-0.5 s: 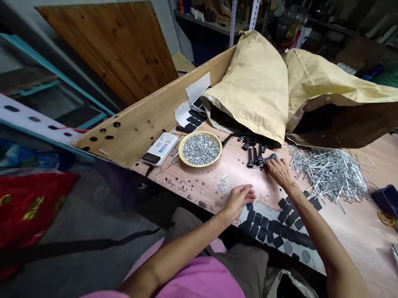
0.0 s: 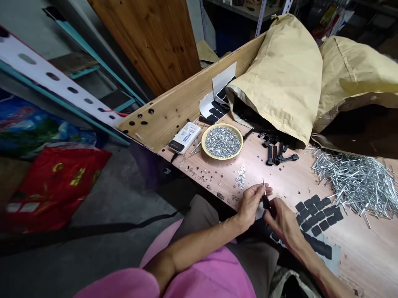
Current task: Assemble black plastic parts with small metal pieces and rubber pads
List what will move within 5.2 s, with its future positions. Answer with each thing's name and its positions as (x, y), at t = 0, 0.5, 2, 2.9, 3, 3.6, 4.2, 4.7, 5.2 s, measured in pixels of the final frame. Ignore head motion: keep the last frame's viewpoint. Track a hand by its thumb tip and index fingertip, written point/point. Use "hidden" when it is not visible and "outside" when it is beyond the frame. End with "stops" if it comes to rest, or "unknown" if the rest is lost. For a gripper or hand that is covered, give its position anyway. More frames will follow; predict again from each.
black plastic stem part with metal pin: (267, 204) (221, 211) (255, 211) (263, 219) (263, 220) (272, 215) (273, 219) (275, 223) (278, 230)
left hand: (268, 185)/(268, 187) (236, 183)/(234, 183) (269, 211)/(269, 204) (271, 220)/(274, 220) (272, 222)/(275, 223) (285, 217)/(284, 216) (278, 216)/(283, 218) (279, 219)/(280, 222) (282, 230)/(284, 233)
right hand: (267, 209)/(268, 211) (246, 170)/(242, 167) (270, 205)/(266, 198) (276, 220)/(268, 217) (274, 219)/(270, 218) (287, 210)/(277, 205) (287, 216)/(277, 210) (289, 222)/(281, 220) (293, 230)/(291, 241)

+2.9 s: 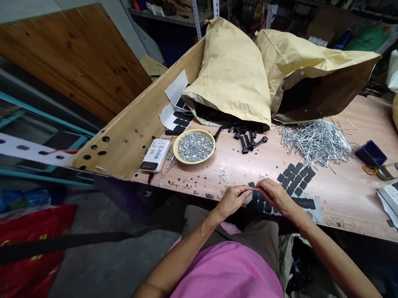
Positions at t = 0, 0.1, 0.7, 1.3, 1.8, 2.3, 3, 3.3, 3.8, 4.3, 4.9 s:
black plastic stem part with metal pin: (248, 195) (248, 195) (253, 188) (255, 191) (258, 194) (263, 198) (264, 190) (263, 189) (262, 192) (264, 190) (268, 191)
left hand: (253, 192)/(257, 192) (255, 193)/(258, 194) (262, 184)/(264, 185) (259, 187)/(264, 187) (260, 189)/(263, 192) (264, 196)/(268, 198) (262, 188)/(268, 187) (263, 188)/(267, 189) (269, 191)/(266, 195) (266, 189)/(270, 191) (270, 189)/(275, 190)
right hand: (256, 190)/(252, 191) (256, 190)/(255, 193) (263, 179)/(256, 179) (264, 184)/(257, 183) (267, 187)/(263, 190) (271, 192)/(274, 202) (272, 181)/(267, 188) (268, 184)/(267, 189) (271, 189)/(267, 191) (271, 186)/(267, 189) (281, 182)/(272, 189)

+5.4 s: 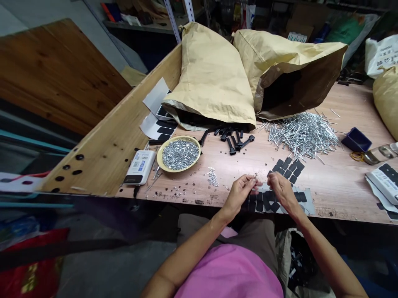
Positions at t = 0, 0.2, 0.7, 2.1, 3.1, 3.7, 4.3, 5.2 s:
black plastic stem part with metal pin: (252, 185) (258, 187) (280, 183) hidden hidden hidden hidden hidden
bunch of black plastic stem parts: (236, 142) (236, 142) (236, 142) (236, 142) (236, 142) (236, 142) (236, 142) (231, 153)
left hand: (258, 179)/(258, 180) (262, 176)/(259, 170) (280, 175)/(277, 171) (242, 189)/(239, 179) (241, 189)/(238, 179) (241, 190)/(237, 177) (238, 183)/(238, 175) (222, 167)/(224, 154)
right hand: (268, 174)/(266, 187) (261, 185)/(256, 184) (283, 179)/(281, 182) (287, 178)/(286, 183) (284, 177)/(282, 182) (320, 254)/(320, 244) (252, 142)/(247, 144) (233, 148)/(235, 140)

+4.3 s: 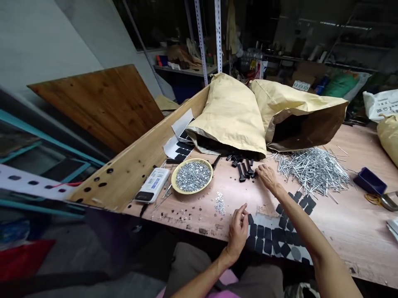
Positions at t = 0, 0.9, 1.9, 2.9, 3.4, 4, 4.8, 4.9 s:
bunch of black plastic stem parts: (246, 170) (238, 180) (253, 183) (234, 177) (249, 185) (260, 196) (251, 187) (253, 190)
thin metal pin: hidden hidden hidden hidden (285, 178) (281, 189) hidden hidden
left hand: (244, 214)/(245, 205) (230, 194)/(233, 182) (254, 189)/(254, 187) (247, 175)/(243, 173) (260, 187)/(257, 186) (261, 199)/(262, 196) (261, 191)/(258, 187) (259, 193)/(258, 189)
right hand: (260, 172)/(254, 173) (241, 175)/(243, 168) (259, 183)/(253, 181) (253, 170)/(253, 165) (287, 178)/(287, 182) (290, 187)/(285, 187) (292, 180)/(288, 181) (296, 181)/(292, 182)

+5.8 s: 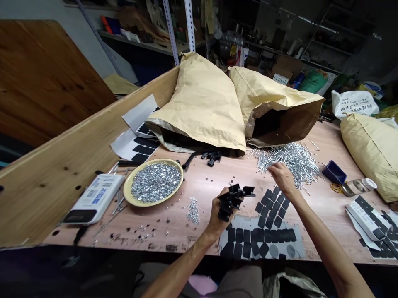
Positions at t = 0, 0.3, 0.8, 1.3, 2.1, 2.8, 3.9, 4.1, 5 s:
bunch of black plastic stem parts: (233, 199) (238, 188) (240, 187) (239, 189) (239, 185) (242, 187) (231, 181) (231, 177) (235, 189)
thin metal pin: hidden (258, 163) (258, 180) hidden hidden hidden hidden hidden hidden
thin metal pin: hidden hidden hidden hidden (257, 163) (261, 171) hidden hidden hidden
left hand: (240, 197)/(239, 194) (242, 197)/(241, 196) (246, 194)/(244, 189) (246, 194)/(244, 188) (245, 191)/(241, 188) (241, 195)/(244, 192) (232, 185)/(228, 190) (229, 187)/(227, 188) (243, 197)/(241, 193)
right hand: (269, 167)/(266, 168) (259, 168)/(256, 172) (265, 175)/(270, 172) (269, 173)/(265, 165) (260, 166)/(256, 167) (267, 162)/(272, 157) (235, 177)/(238, 184) (231, 179)/(232, 181) (235, 180)/(234, 177)

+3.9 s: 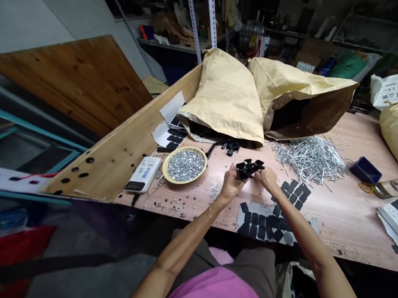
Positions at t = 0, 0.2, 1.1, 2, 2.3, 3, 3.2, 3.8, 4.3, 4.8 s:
bunch of black plastic stem parts: (249, 170) (248, 167) (253, 175) (263, 169) (270, 171) (267, 171) (265, 172) (267, 174) (243, 162) (244, 162)
left hand: (249, 173)/(246, 176) (247, 175)/(245, 175) (260, 185)/(258, 180) (267, 167)/(265, 174) (271, 171)/(270, 172) (269, 173)/(268, 172) (265, 169)/(263, 168) (261, 170)/(255, 171) (243, 155)/(240, 162) (237, 158)/(239, 160)
right hand: (252, 167)/(255, 175) (248, 170)/(249, 172) (254, 166)/(253, 164) (259, 175)/(259, 169) (267, 174)/(263, 169) (264, 177)/(267, 168) (263, 176)/(266, 165) (270, 173)/(271, 176) (247, 165)/(256, 156) (244, 188)/(241, 190)

